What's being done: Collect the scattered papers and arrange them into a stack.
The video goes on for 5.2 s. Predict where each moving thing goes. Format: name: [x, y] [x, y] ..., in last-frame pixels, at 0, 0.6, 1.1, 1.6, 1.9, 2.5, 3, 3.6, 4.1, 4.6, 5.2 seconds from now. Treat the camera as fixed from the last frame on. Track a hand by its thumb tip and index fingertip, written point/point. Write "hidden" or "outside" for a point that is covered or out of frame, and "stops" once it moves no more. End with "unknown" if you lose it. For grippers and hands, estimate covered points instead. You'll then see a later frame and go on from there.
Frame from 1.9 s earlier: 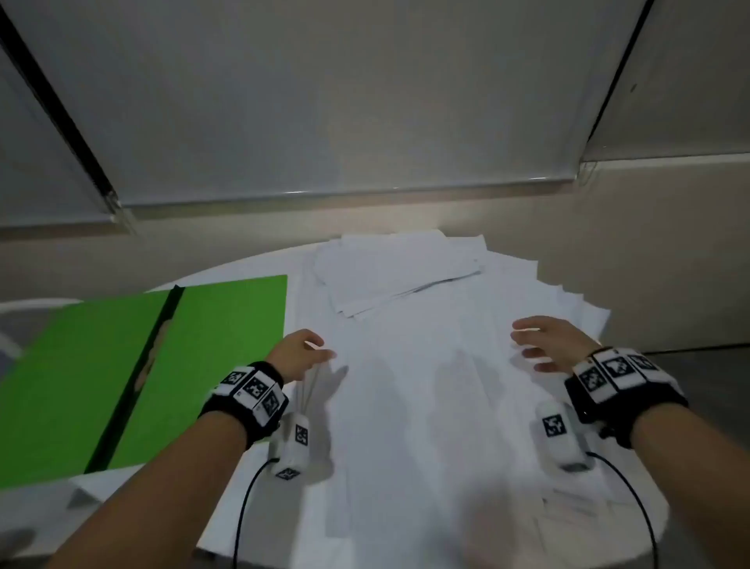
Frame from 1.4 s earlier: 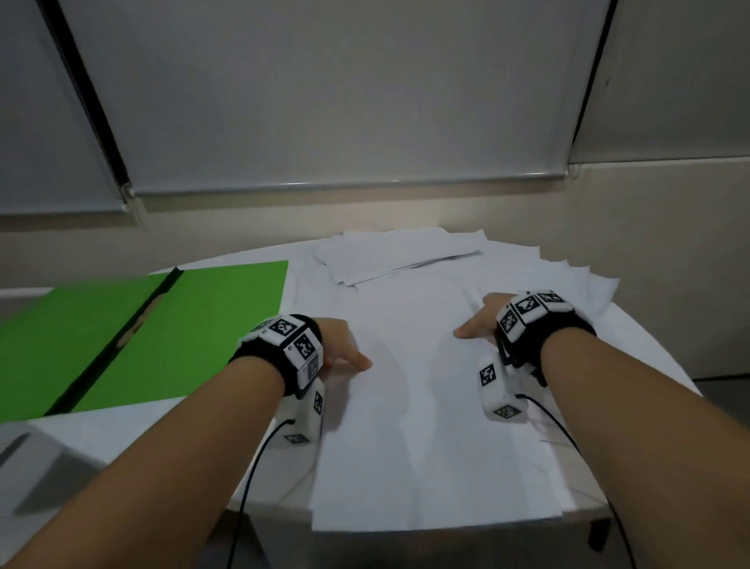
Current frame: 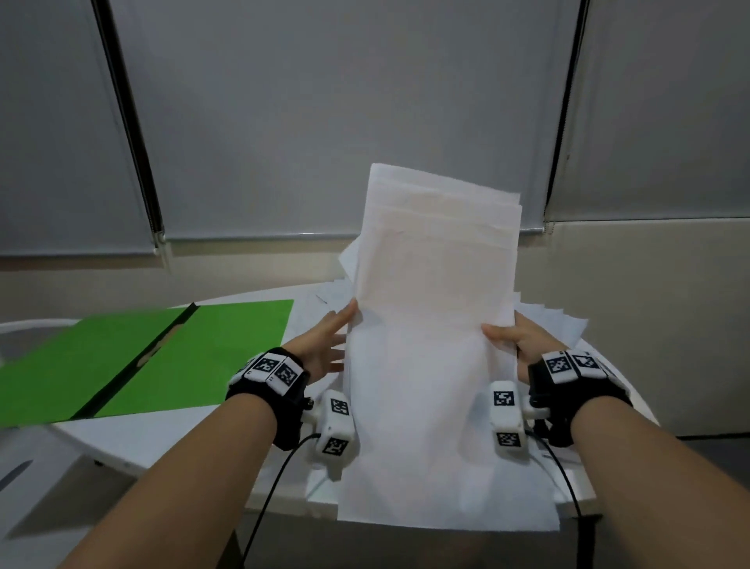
stack of white papers: [436, 350] [415, 367] [383, 382] [415, 388] [395, 384] [413, 402] [361, 353] [367, 372] [371, 384] [375, 368] [334, 347]
bunch of loose white sheets: hidden hidden [481, 341] [492, 340] [481, 331] [481, 319] [482, 333] [466, 304] [515, 185] hidden hidden
left hand: [363, 303]/[362, 324] [367, 355]/[361, 351] [334, 340]/[310, 348] [364, 369]/[365, 370] [348, 359]/[348, 358] [366, 376]/[362, 382] [308, 343]/[306, 347] [306, 360]/[316, 346] [310, 362]/[299, 351] [323, 323]/[338, 340] [276, 328]/[273, 321]
right hand: [467, 326]/[470, 315] [455, 339]/[456, 325] [499, 361]/[503, 356] [517, 362]/[510, 350] [515, 353]/[524, 343] [491, 358]/[509, 353] [491, 363]/[512, 357] [496, 339]/[502, 323] [548, 248]/[556, 226] [443, 353]/[446, 344] [417, 311]/[416, 312]

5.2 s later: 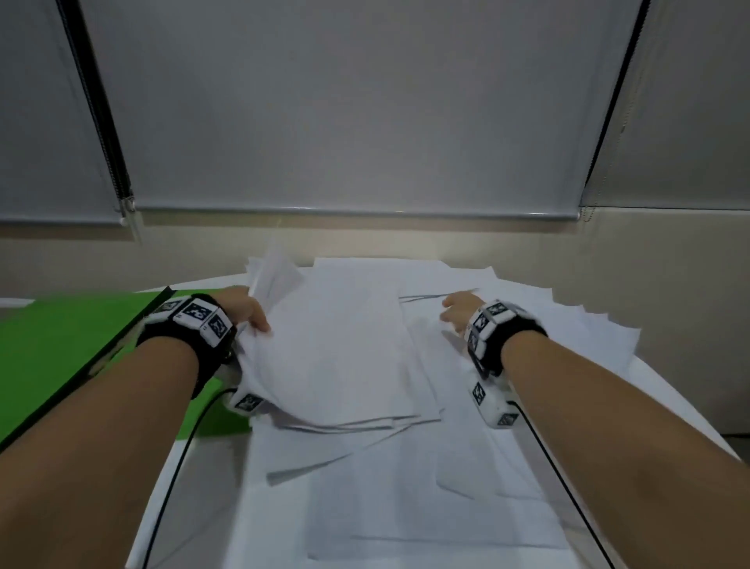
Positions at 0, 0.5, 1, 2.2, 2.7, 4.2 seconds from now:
stack of white papers: [340, 358] [338, 361] [340, 366] [397, 397] [409, 396] [393, 405]
bunch of loose white sheets: [410, 279] [380, 274] [381, 275] [531, 152] hidden hidden
left hand: [267, 332]/[264, 321] [268, 337]/[261, 325] [274, 344]/[268, 329] [313, 390]/[295, 361] [306, 305]/[304, 347] [315, 402]/[309, 358]
right hand: [441, 315]/[438, 315] [425, 319]/[429, 317] [423, 313]/[429, 283] [569, 176]/[649, 142] [482, 334]/[473, 303] [577, 385]/[589, 370]

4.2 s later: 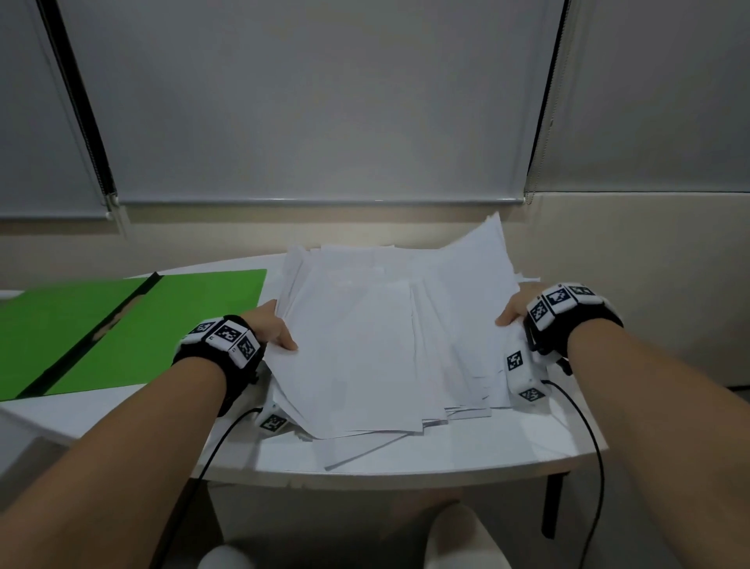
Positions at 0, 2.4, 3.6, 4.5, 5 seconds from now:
stack of white papers: [357, 352] [341, 365] [357, 376] [356, 371] [366, 306]
bunch of loose white sheets: [475, 299] [459, 252] [511, 150] hidden hidden
left hand: [291, 349]/[286, 318] [276, 352]/[263, 351] [286, 360]/[273, 348] [296, 352]/[294, 351] [300, 312]/[299, 287]
right hand: [497, 321]/[510, 312] [499, 277]/[502, 264] [567, 147]/[573, 130] [414, 378]/[414, 361] [432, 313]/[454, 296]

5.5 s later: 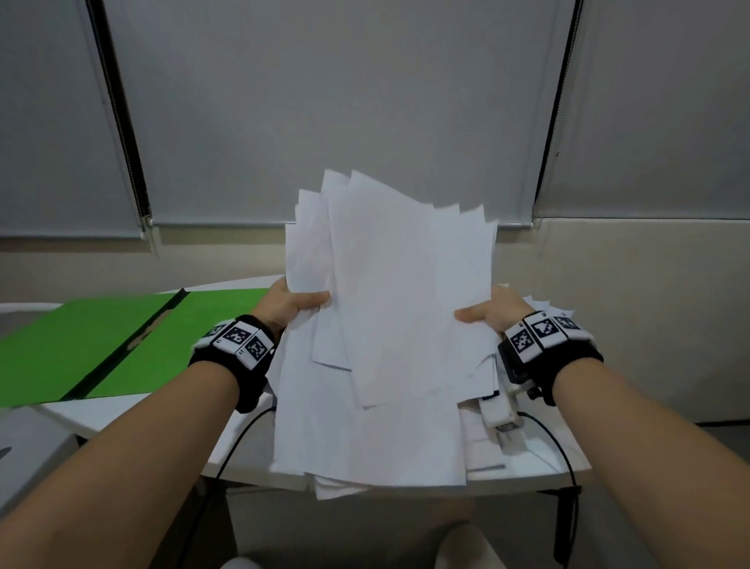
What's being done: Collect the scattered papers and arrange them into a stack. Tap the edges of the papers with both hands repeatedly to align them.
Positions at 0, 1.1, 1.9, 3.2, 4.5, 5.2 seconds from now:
stack of white papers: [389, 328] [395, 259] [395, 248] [383, 260] [392, 266] [397, 269]
left hand: [327, 298]/[327, 283] [331, 256]/[330, 232] [343, 208]/[334, 189] [344, 267]/[341, 240] [347, 321]/[339, 295] [303, 281]/[326, 289]
right hand: [454, 315]/[457, 300] [456, 242]/[469, 241] [451, 159]/[465, 158] [414, 130]/[426, 111] [435, 286]/[438, 277] [452, 279]/[450, 280]

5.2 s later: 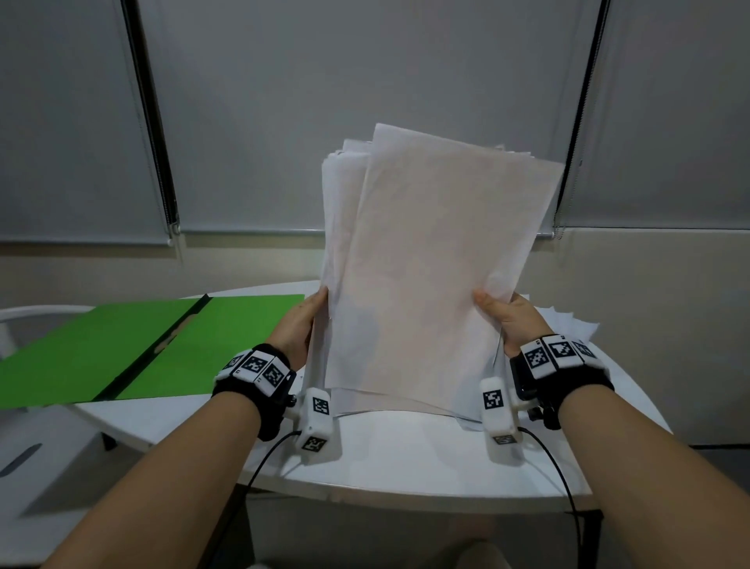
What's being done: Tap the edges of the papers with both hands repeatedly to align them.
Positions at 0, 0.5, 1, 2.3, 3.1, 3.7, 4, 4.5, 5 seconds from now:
stack of white papers: [420, 279] [418, 296] [425, 288] [411, 279] [413, 248] [405, 262] [401, 294] [404, 277] [399, 277]
left hand: [326, 290]/[348, 298] [350, 340]/[354, 322] [352, 301]/[358, 290] [373, 290]/[362, 279] [356, 306]/[358, 287] [346, 293]/[344, 264] [344, 290]/[341, 253] [366, 226]/[299, 165] [350, 161]/[327, 154]
right hand: [475, 289]/[473, 291] [459, 308]/[467, 312] [476, 286]/[475, 287] [443, 255]/[452, 263] [453, 305]/[460, 298] [445, 313]/[447, 292] [458, 278]/[462, 250] [457, 219]/[522, 148] [462, 181]/[482, 139]

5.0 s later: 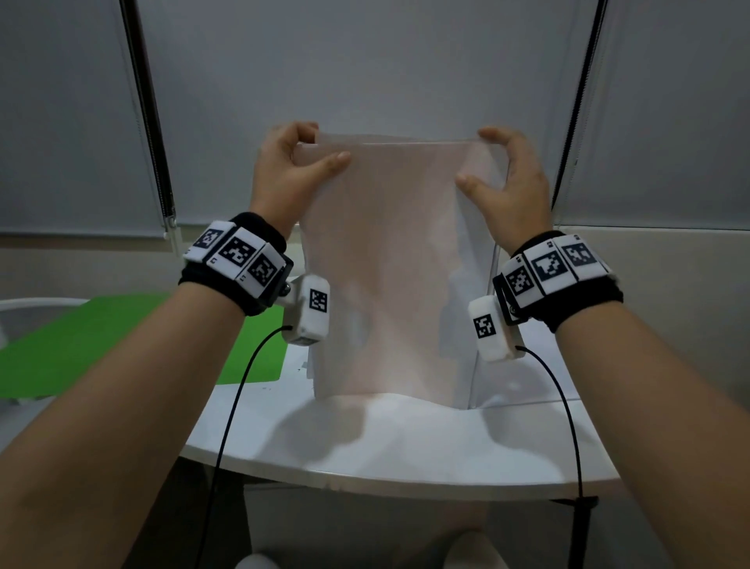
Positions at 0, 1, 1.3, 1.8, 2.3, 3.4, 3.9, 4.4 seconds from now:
stack of white papers: [398, 270] [407, 274] [403, 269] [336, 297] [340, 335] [379, 335] [384, 344] [381, 342]
loose white paper sheets: hidden hidden hidden [476, 345] [459, 353] hidden [505, 324] [495, 314]
left hand: [352, 154]/[329, 147] [372, 282]/[358, 264] [365, 309]/[361, 288] [299, 318]/[294, 316] [297, 342]/[284, 344] [341, 349]/[332, 345] [349, 358]/[335, 362] [344, 360]/[334, 365]
right hand: [462, 177]/[481, 135] [434, 282]/[446, 288] [431, 300]/[441, 301] [493, 312]/[505, 314] [470, 333]/[490, 339] unknown

